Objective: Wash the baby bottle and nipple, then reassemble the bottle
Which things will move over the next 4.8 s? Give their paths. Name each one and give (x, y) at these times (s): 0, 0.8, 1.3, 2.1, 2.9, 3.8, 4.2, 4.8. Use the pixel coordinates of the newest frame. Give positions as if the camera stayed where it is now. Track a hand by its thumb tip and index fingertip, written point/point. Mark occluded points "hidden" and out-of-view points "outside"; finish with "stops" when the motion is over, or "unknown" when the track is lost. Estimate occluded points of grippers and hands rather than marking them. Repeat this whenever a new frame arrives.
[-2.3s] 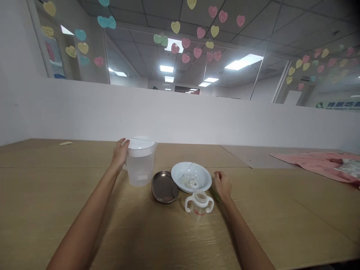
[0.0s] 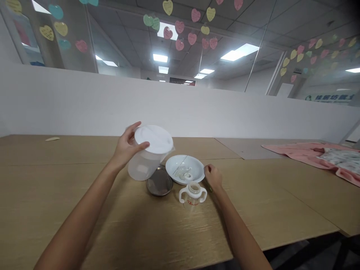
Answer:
translucent plastic pitcher with lid: (148, 152) (133, 160) (132, 159) stops
yellow sponge bottle brush: hidden hidden hidden (202, 159) (198, 148) (190, 157) (195, 154) (195, 153)
bottle straw with white weight: hidden hidden (181, 175) hidden (183, 158) (187, 154) (168, 154) (154, 174)
left hand: (151, 144)/(141, 123) (117, 133)/(105, 130) unknown
right hand: (208, 167)/(205, 169) (207, 167)/(204, 170) (208, 171)/(207, 173) (205, 170)/(205, 174) (205, 164)/(203, 158) (203, 168)/(201, 167) stops

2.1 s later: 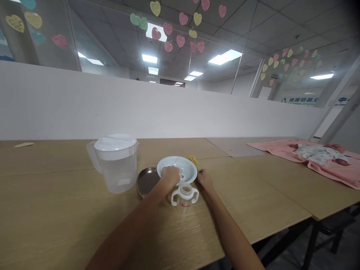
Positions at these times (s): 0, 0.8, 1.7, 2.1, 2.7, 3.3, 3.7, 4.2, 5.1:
yellow sponge bottle brush: (193, 161) (189, 150) (182, 159) (186, 157) (186, 155) (186, 156) (186, 156) (188, 155) (189, 153)
bottle straw with white weight: hidden (175, 161) (179, 157) (159, 157) (144, 179) (153, 185) (150, 189) hidden hidden
clear bottle cap: (175, 174) (175, 174) (175, 174) (175, 174) (175, 174) (175, 174) (175, 174) (175, 174) (175, 164)
left hand: (179, 178)/(177, 176) (179, 148)/(180, 152) (167, 149)/(167, 144) (154, 149)/(155, 148) (148, 172)/(150, 172) (150, 175)/(154, 165) (148, 179)/(155, 170) (171, 169)/(175, 164) (177, 166)/(177, 160)
right hand: (196, 172)/(197, 175) (196, 166)/(194, 160) (194, 170)/(193, 169) (196, 169)/(195, 168) stops

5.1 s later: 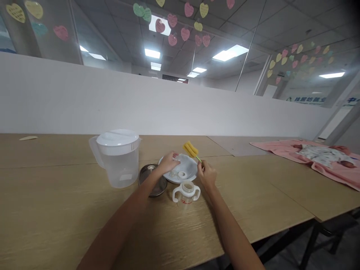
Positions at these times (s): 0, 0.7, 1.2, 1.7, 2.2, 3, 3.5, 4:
yellow sponge bottle brush: (191, 149) (185, 156) (197, 148) (194, 149) (193, 149) (188, 154) (192, 151) (193, 151)
clear bottle cap: (177, 160) (173, 148) (151, 166) (151, 168) stops
clear silicone nipple: (175, 174) (175, 174) (175, 174) (175, 174) (176, 172) (166, 140) (154, 167) hidden
left hand: (179, 162)/(179, 156) (174, 147)/(173, 144) (161, 160)/(159, 157) unknown

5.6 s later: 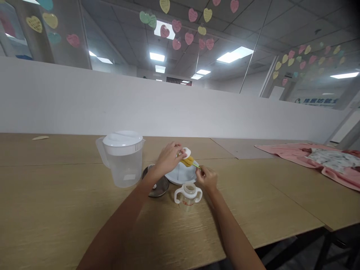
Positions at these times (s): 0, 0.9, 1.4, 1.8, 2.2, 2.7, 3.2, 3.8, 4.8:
baby bottle with white handles: (189, 195) (189, 195) (189, 195) (189, 195) (190, 195) (176, 152) (172, 156) (181, 164) (195, 179)
white bottle collar ring: (186, 151) (161, 171) (148, 181) stops
yellow sponge bottle brush: (188, 160) (192, 154) (191, 154) (193, 151) (195, 150) (209, 145) (189, 154) (195, 165) hidden
right hand: (199, 168)/(199, 171) (202, 166)/(201, 169) (201, 166)/(201, 170) (202, 164)/(201, 168) (203, 164)/(202, 169) (212, 164)/(211, 160) (210, 166)/(204, 158) (202, 168)/(196, 163) unknown

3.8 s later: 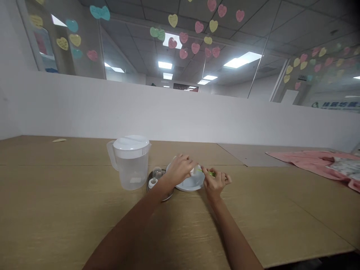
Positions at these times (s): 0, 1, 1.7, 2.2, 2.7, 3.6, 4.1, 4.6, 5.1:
baby bottle with white handles: (187, 170) (201, 185) (194, 201) stops
thin wire cleaning brush: (183, 176) (183, 176) (183, 176) (183, 176) (183, 172) (201, 163) (200, 163) (199, 162) (202, 161)
left hand: (191, 173)/(196, 167) (207, 188)/(208, 163) unknown

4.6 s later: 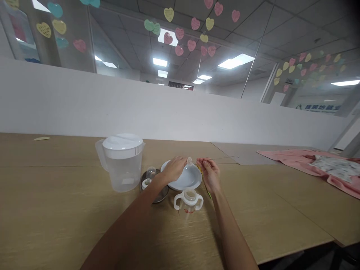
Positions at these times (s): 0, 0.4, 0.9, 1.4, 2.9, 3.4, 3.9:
clear silicone nipple: (190, 161) (190, 161) (188, 164) hidden (192, 169) (194, 166) (194, 163)
right hand: (204, 162)/(205, 162) (200, 162)/(199, 161) (193, 165)/(191, 164) (204, 162)/(192, 161) (204, 161)/(193, 161) (196, 164)/(198, 170) (212, 161)/(209, 165)

